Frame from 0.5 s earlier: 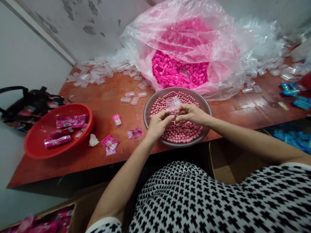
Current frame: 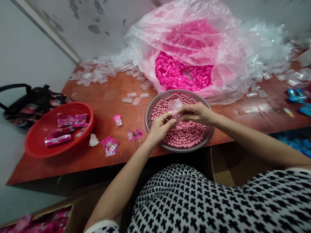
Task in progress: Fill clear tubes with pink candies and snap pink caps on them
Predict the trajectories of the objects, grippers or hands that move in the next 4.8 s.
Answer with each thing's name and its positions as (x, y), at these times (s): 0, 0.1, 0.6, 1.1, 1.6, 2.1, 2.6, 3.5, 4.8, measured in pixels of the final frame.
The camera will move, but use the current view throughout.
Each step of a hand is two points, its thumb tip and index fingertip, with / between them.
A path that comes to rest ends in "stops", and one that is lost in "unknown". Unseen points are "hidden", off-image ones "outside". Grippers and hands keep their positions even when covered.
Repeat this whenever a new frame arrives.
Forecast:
clear plastic tube: (174, 116) (171, 116) (167, 113) (164, 112) (166, 112) (168, 113) (166, 118) (162, 118) (127, 119)
pink cap: hidden hidden hidden hidden hidden (172, 105) (171, 116) (163, 110) (127, 112)
left hand: (177, 121)/(176, 118) (175, 120)/(174, 118) (169, 114)/(168, 111) (165, 113)/(165, 110) (167, 114)/(166, 111) (169, 117)/(168, 111) (167, 120)/(169, 115) (159, 114)/(161, 110) (125, 116)/(126, 114)
right hand: (179, 120)/(176, 117) (178, 121)/(177, 118) (192, 82)/(191, 82) (187, 78)/(190, 75) (190, 83)/(192, 77) (173, 109)/(168, 105) (171, 119)/(169, 118) (167, 115)/(159, 106) (168, 119)/(169, 116)

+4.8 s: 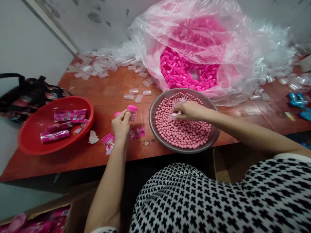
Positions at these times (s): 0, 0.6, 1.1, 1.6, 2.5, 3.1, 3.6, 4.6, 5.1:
pink cap: (132, 108) (139, 120) stops
clear plastic tube: (174, 116) (179, 112) (177, 112) (180, 112) (177, 109) (174, 110) (170, 114) (176, 116) (175, 115)
pink cap: hidden hidden hidden hidden hidden hidden (190, 111) (189, 105) (181, 109)
left hand: (130, 112)/(131, 110) (165, 115)/(164, 107) (178, 119)/(178, 113) (180, 116)/(181, 112) (177, 109)/(176, 107) (175, 108)/(174, 107) (170, 106)/(167, 106) (178, 113)/(177, 109) (177, 113)/(175, 109)
right hand: (175, 117)/(176, 115) (191, 123)/(190, 125) (179, 122)/(178, 116) (184, 116)/(179, 111) (204, 72)/(204, 74) (203, 65)/(203, 66) (191, 102)/(191, 101) (188, 102)/(183, 104) (182, 114)/(178, 110)

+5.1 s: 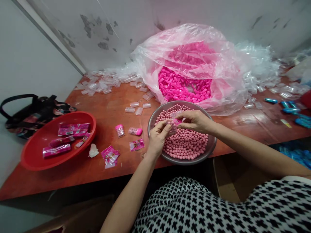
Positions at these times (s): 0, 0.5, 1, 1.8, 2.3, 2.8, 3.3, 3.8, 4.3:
clear plastic tube: (172, 126) (171, 127) (172, 132) (163, 133) (159, 129) (142, 138) (128, 145) stops
pink cap: (177, 121) (174, 122) (175, 129) (166, 127) (162, 122) (147, 133) (135, 142) stops
clear plastic tube: hidden hidden hidden hidden hidden (173, 120) (175, 122) (181, 131) (176, 129)
left hand: (173, 125)/(172, 121) (173, 127)/(173, 121) (175, 132)/(178, 126) (163, 131)/(164, 124) (158, 128)/(159, 120) unknown
right hand: (178, 125)/(175, 122) (177, 124)/(170, 121) (180, 129)/(177, 132) (164, 125)/(163, 129) (157, 110)/(156, 123) (175, 123)/(172, 120) (177, 123)/(174, 120) (185, 130)/(182, 129) (177, 134)/(176, 130)

